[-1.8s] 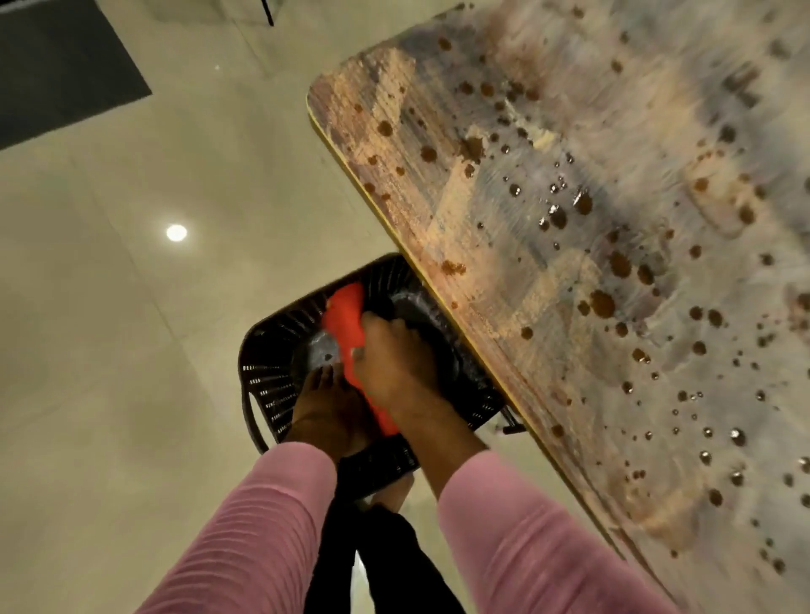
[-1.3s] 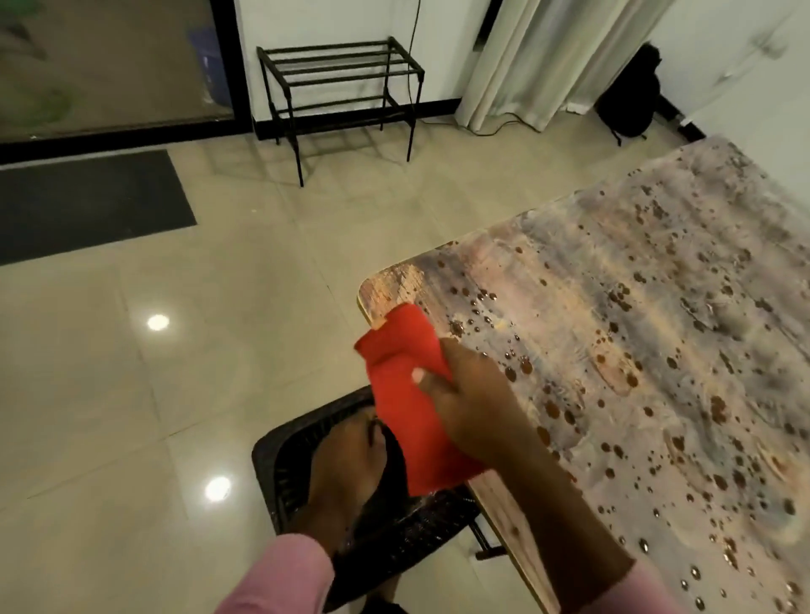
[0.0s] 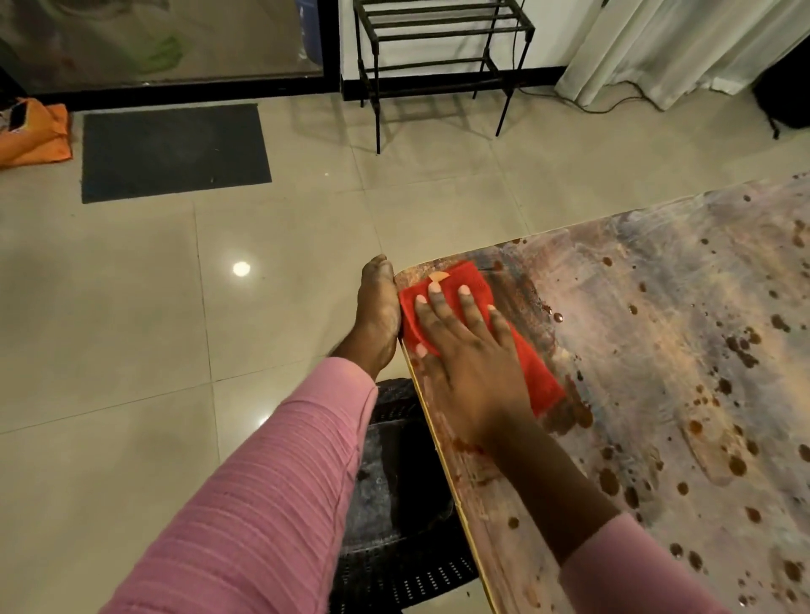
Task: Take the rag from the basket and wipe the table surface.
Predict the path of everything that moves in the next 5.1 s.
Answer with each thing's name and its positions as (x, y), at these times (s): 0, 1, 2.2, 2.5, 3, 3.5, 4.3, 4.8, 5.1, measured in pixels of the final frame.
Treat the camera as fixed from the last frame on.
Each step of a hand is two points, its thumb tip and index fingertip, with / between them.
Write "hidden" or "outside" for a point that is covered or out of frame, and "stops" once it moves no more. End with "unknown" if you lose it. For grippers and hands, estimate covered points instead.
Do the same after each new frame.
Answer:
red rag: (478, 342) (466, 304) (481, 427) (494, 452) (517, 520) outside outside outside outside
left hand: (388, 261)/(406, 269) (376, 278)/(393, 277) (399, 267)/(359, 242) (402, 284)/(359, 257) (418, 333)/(374, 301) (433, 383)/(386, 344) (441, 395)/(400, 352) (466, 432)/(448, 375) (518, 537)/(505, 472)
right hand: (420, 341)/(418, 292) (423, 281)/(417, 247) (436, 417)/(420, 379) (447, 440)/(428, 402) (463, 504)/(447, 458) outside/(485, 573) outside/(478, 565) outside outside

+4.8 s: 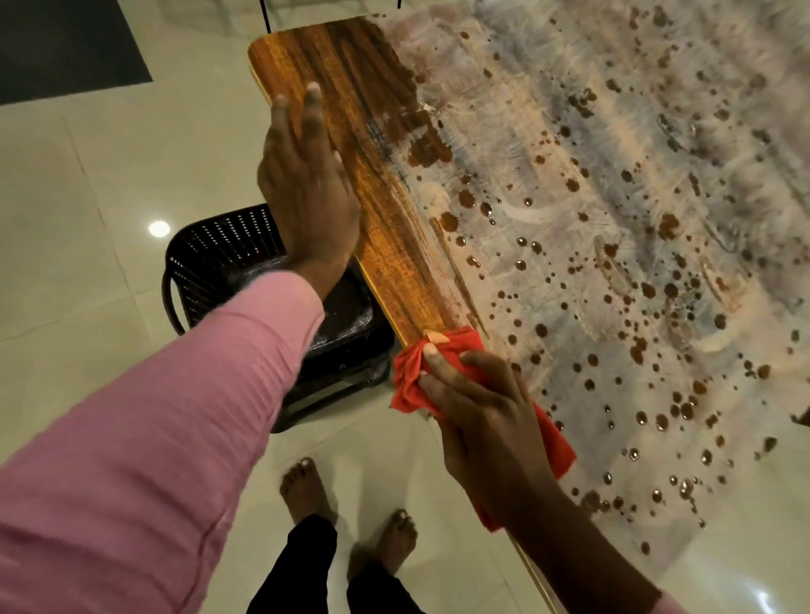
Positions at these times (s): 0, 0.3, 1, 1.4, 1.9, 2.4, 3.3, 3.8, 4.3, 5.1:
red rag: (481, 418) (478, 410) (569, 562) outside (688, 597) (711, 563) (605, 531) (613, 457) (637, 458) (717, 586)
left hand: (330, 150)/(301, 92) (388, 235)/(363, 169) (460, 349)/(426, 302) (468, 351)/(425, 310) (451, 389)/(404, 358) (446, 407)/(397, 388) (436, 406)/(392, 391) (435, 404)/(397, 391) (437, 404)/(396, 388) (438, 459)/(391, 445)
right hand: (436, 407)/(416, 376) (435, 402)/(419, 362) (518, 551)/(494, 509) outside/(528, 592) (641, 583)/(641, 535) (671, 549)/(666, 502) (562, 544)/(538, 483) (579, 445)/(570, 395) (606, 441)/(593, 397) (691, 576)/(666, 524)

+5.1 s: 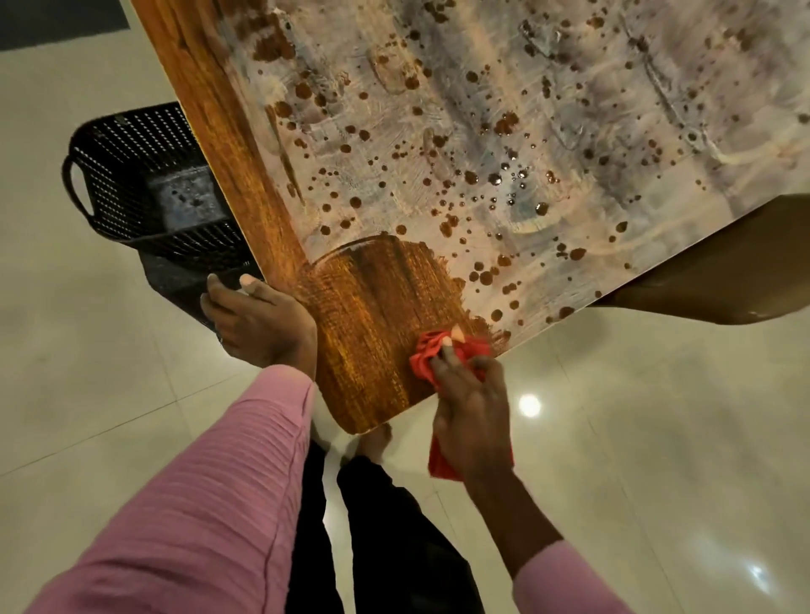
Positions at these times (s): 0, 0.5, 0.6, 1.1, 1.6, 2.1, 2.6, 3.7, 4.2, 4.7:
red rag: (462, 398) (463, 371) (420, 387) (447, 321) (452, 281) (402, 268) (324, 265) (355, 179) (380, 146) (307, 178)
left hand: (237, 284)/(214, 281) (241, 279)/(217, 278) (241, 279)/(217, 278) (244, 280)/(217, 276) (241, 279)/(216, 274) (247, 279)/(224, 276) (253, 283)/(234, 277) (250, 275)/(238, 275) (242, 267)/(216, 267) (169, 125)/(150, 132)
right hand: (443, 390)/(433, 353) (443, 366)/(438, 324) (398, 390)/(388, 348) (427, 317)/(423, 280) (436, 262)/(432, 239) (382, 271)/(377, 234) (296, 271)/(286, 248) (336, 173)/(341, 145) (360, 153)/(360, 121) (283, 190)/(275, 169)

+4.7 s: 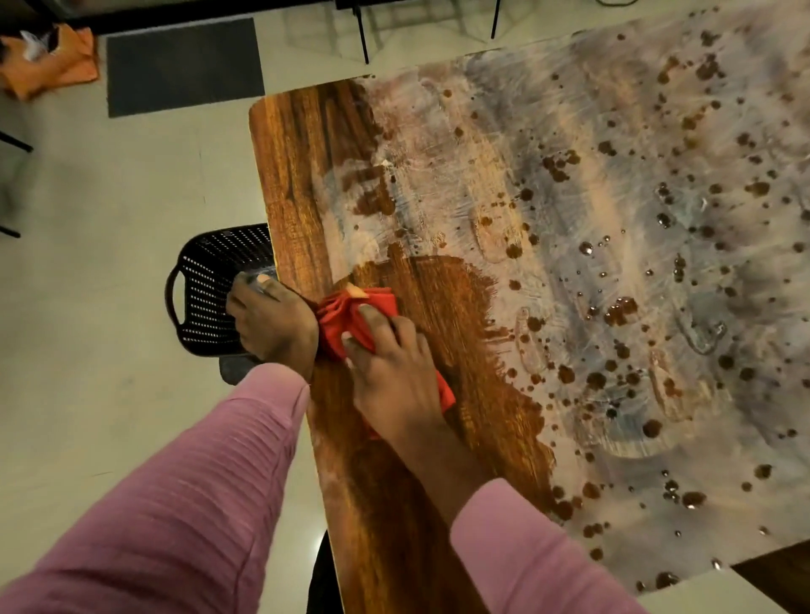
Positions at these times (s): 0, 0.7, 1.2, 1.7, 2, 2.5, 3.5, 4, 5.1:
red rag: (380, 352) (389, 327) (330, 279) (344, 242) (410, 209) (365, 192) (349, 136) (333, 113) (482, 89)
left hand: (259, 280)/(243, 276) (262, 288)/(251, 287) (267, 289)/(260, 290) (271, 289)/(265, 288) (267, 287)/(264, 285) (270, 286)/(265, 285) (267, 177)/(238, 162) (272, 169)/(248, 158) (372, 153)/(359, 133)
right hand: (353, 366)/(349, 337) (368, 316)/(374, 304) (312, 285)/(316, 263) (322, 244)/(329, 218) (401, 198)/(410, 176) (357, 187)/(359, 163) (337, 133)/(336, 113) (310, 115)/(313, 106) (466, 88)/(475, 77)

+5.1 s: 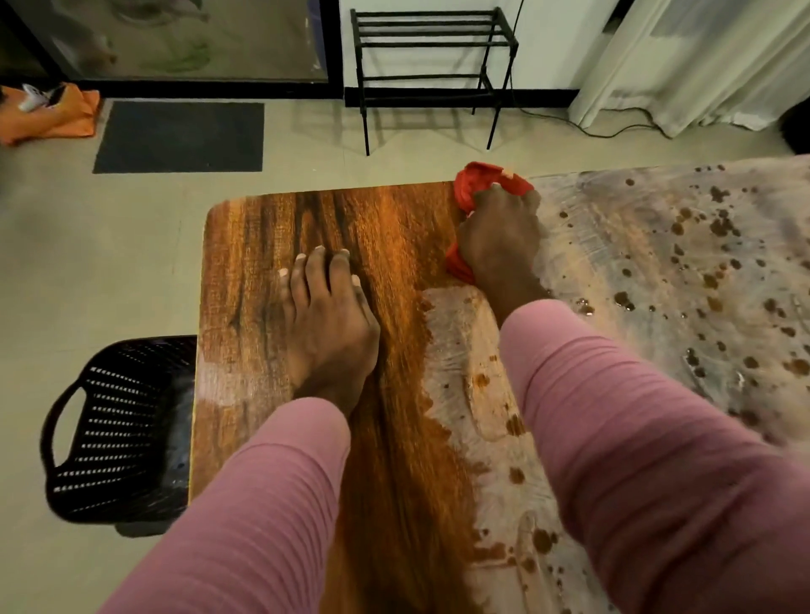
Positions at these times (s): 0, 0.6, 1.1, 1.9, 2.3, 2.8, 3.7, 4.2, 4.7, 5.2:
red rag: (485, 220) (509, 243) (516, 289) (506, 352) (522, 411) (448, 529) (597, 568) outside outside outside
left hand: (348, 282)/(336, 254) (348, 284)/(336, 253) (351, 284)/(337, 251) (353, 288)/(341, 254) (351, 287)/(339, 254) (370, 329)/(365, 295) (409, 492)/(409, 435) (409, 490)/(410, 435) (410, 497)/(411, 439) (431, 526)/(443, 461)
right hand: (467, 217)/(478, 206) (497, 234)/(503, 217) (512, 286)/(511, 256) (500, 349)/(497, 313) (525, 409)/(517, 368) (440, 535)/(429, 488) (601, 573)/(589, 517) outside outside outside

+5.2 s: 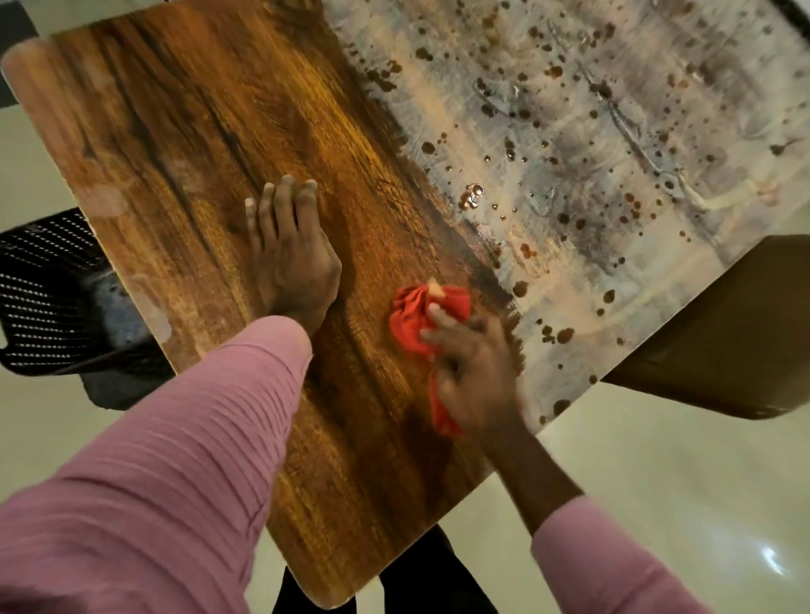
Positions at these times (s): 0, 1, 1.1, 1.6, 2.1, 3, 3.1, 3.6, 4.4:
red rag: (438, 349) (559, 387) (548, 395) (601, 389) (597, 378) (551, 348) (546, 357) (551, 362) (621, 335)
left hand: (308, 223)/(303, 184) (409, 303)/(406, 263) (407, 303)/(402, 264) (410, 302)/(404, 264) (410, 302)/(402, 266) (429, 248)/(415, 215) (427, 239)/(413, 209) (425, 244)/(410, 216) (455, 247)/(448, 216)
right hand: (438, 356)/(423, 323) (560, 391)/(549, 362) (544, 412)/(532, 376) (601, 401)/(592, 366) (600, 368)/(597, 344) (550, 363)/(530, 330) (550, 375)/(525, 346) (556, 381)/(536, 343) (642, 324)/(635, 310)

